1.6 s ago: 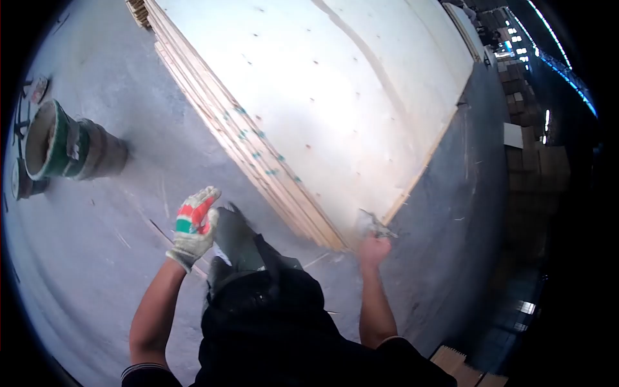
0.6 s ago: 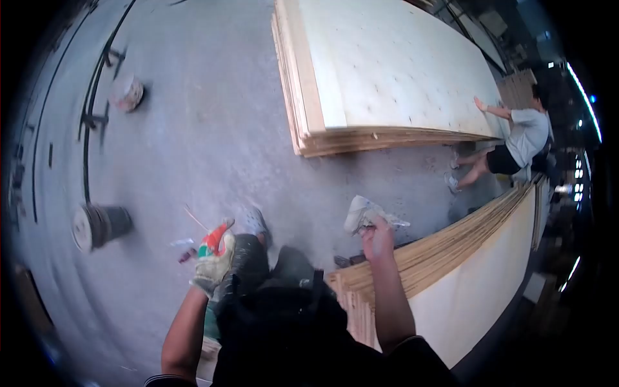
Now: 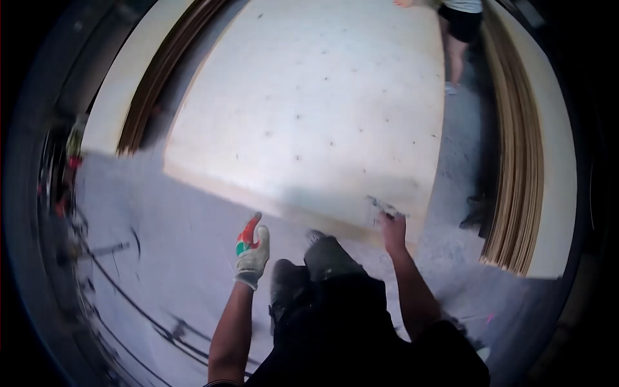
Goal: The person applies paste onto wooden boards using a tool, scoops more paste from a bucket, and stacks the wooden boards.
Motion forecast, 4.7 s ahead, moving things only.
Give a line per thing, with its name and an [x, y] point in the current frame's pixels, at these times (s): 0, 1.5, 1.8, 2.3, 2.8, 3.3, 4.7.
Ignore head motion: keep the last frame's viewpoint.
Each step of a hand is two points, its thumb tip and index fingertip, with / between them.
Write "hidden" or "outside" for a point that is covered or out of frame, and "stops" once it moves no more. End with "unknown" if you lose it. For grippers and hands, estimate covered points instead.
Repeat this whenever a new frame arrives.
paste-covered putty knife: [385, 207] [185, 153] [171, 139] [197, 121] [191, 88] [200, 67] [314, 40]
left hand: [264, 229]/[258, 218] [213, 86]/[212, 74] [212, 88]/[213, 78] [232, 43]/[240, 35] [233, 42]/[243, 33] [238, 40]/[248, 32] [282, 10]/[288, 7]
right hand: [380, 214]/[380, 210] [183, 153]/[188, 153] [162, 142]/[169, 141] [193, 121]/[198, 122] [189, 87]/[193, 87] [194, 70]/[198, 71] [312, 40]/[313, 43]

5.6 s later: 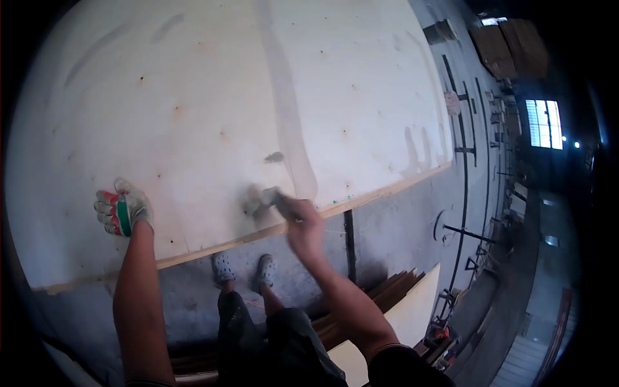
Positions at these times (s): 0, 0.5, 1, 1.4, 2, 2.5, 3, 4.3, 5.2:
paste-covered putty knife: [273, 200] [359, 110] [294, 32] [261, 164] [167, 253] [111, 255] [39, 172] [70, 266] [37, 289]
left hand: [122, 181]/[104, 194] [130, 111]/[110, 125] [131, 113]/[106, 126] [129, 117]/[116, 116] [52, 249]/[44, 252] [52, 250]/[43, 253] [26, 215]/[20, 219] [33, 256]/[23, 242] unknown
right hand: [286, 213]/[286, 202] [368, 115]/[368, 111] [305, 34]/[298, 29] [260, 173]/[257, 160] [182, 266]/[173, 253] [120, 269]/[114, 257] [36, 174]/[41, 162] [70, 270]/[69, 261] [36, 291]/[37, 287]

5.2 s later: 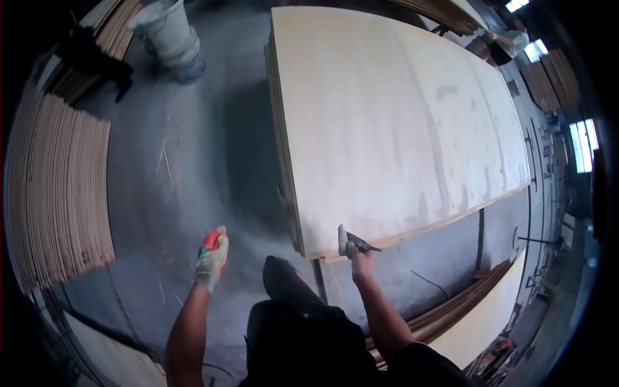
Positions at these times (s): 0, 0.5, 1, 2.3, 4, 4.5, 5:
paste-covered putty knife: [351, 242] [255, 40] [160, 9] outside outside outside [181, 21]
large pale plywood sheet: [459, 12] [459, 12] [459, 12] outside [430, 111] stops
left hand: [223, 237]/[221, 230] [150, 183]/[150, 189] [145, 97]/[146, 98] outside unknown
right hand: [352, 243]/[350, 239] [259, 43]/[256, 46] [166, 7]/[165, 10] outside outside outside/[155, 0] [185, 19]/[186, 23]

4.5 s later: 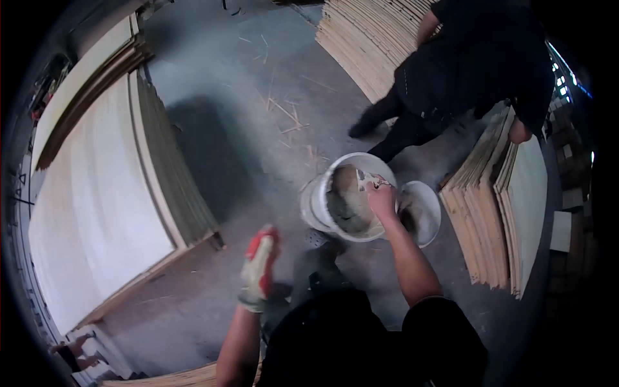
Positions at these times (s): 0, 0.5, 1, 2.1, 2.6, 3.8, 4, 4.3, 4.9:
paste-covered putty knife: [368, 181] [340, 215] [332, 346] outside outside outside outside outside outside
left hand: [265, 243]/[269, 229] [332, 247]/[331, 237] [357, 386]/[352, 383] outside outside outside outside outside outside
right hand: [368, 182]/[369, 178] [333, 218]/[331, 216] [338, 347]/[325, 345] outside outside outside outside outside outside

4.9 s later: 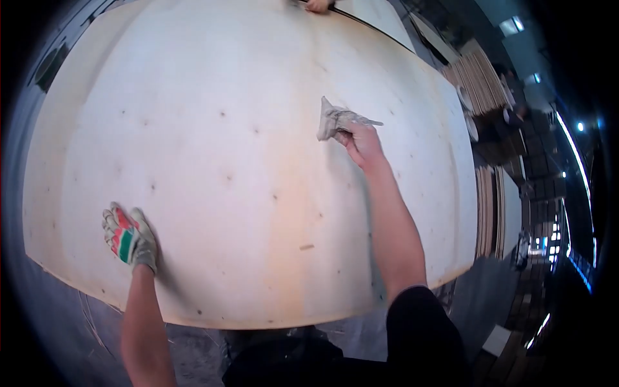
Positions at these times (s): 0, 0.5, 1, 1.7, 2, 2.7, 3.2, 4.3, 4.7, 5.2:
paste-covered putty knife: [338, 120] [303, 238] [278, 311] [168, 292] [143, 165] [137, 354] [81, 329] [69, 47] outside outside
left hand: [134, 212]/[111, 206] [133, 218]/[110, 210] [96, 257]/[87, 240] [63, 259]/[53, 248] [65, 263]/[54, 253] [65, 287]/[58, 271] [40, 302]/[40, 294] [45, 84]/[50, 82] [90, 8]/[94, 8] outside
right hand: [344, 119]/[338, 122] [324, 247]/[311, 235] [277, 317]/[277, 308] [169, 298]/[171, 289] [143, 168]/[150, 161] [141, 356]/[133, 348] [80, 330]/[78, 322] [66, 49]/[71, 45] outside outside

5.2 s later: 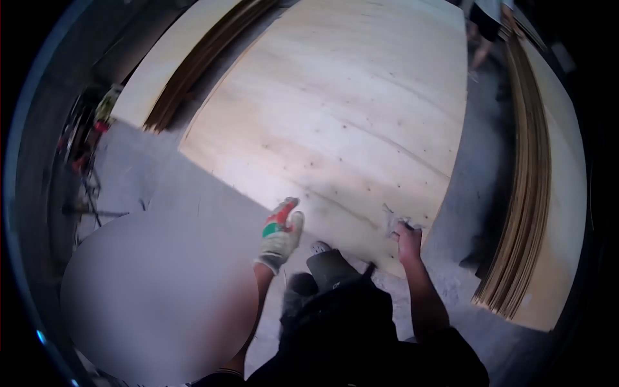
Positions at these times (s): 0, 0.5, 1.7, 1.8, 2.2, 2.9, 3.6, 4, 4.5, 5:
paste-covered putty knife: [398, 223] [323, 202] [195, 135] [190, 130] [197, 88] [236, 60] [347, 56] [295, 33] [260, 25] [265, 14]
left hand: [299, 217]/[294, 205] [237, 92]/[239, 80] [230, 85]/[233, 73] [229, 84]/[232, 72] [232, 43]/[239, 44] [297, 20]/[305, 15] [329, 15]/[331, 8] [328, 14]/[331, 8] [316, 4]/outside outside
right hand: [397, 225]/[398, 221] [323, 204]/[329, 203] [189, 137]/[194, 138] [184, 132]/[189, 131] [196, 86]/[199, 90] [229, 60]/[233, 60] [343, 56]/[344, 58] [285, 35]/[294, 33] [259, 24]/[263, 25] [264, 13]/[266, 15]

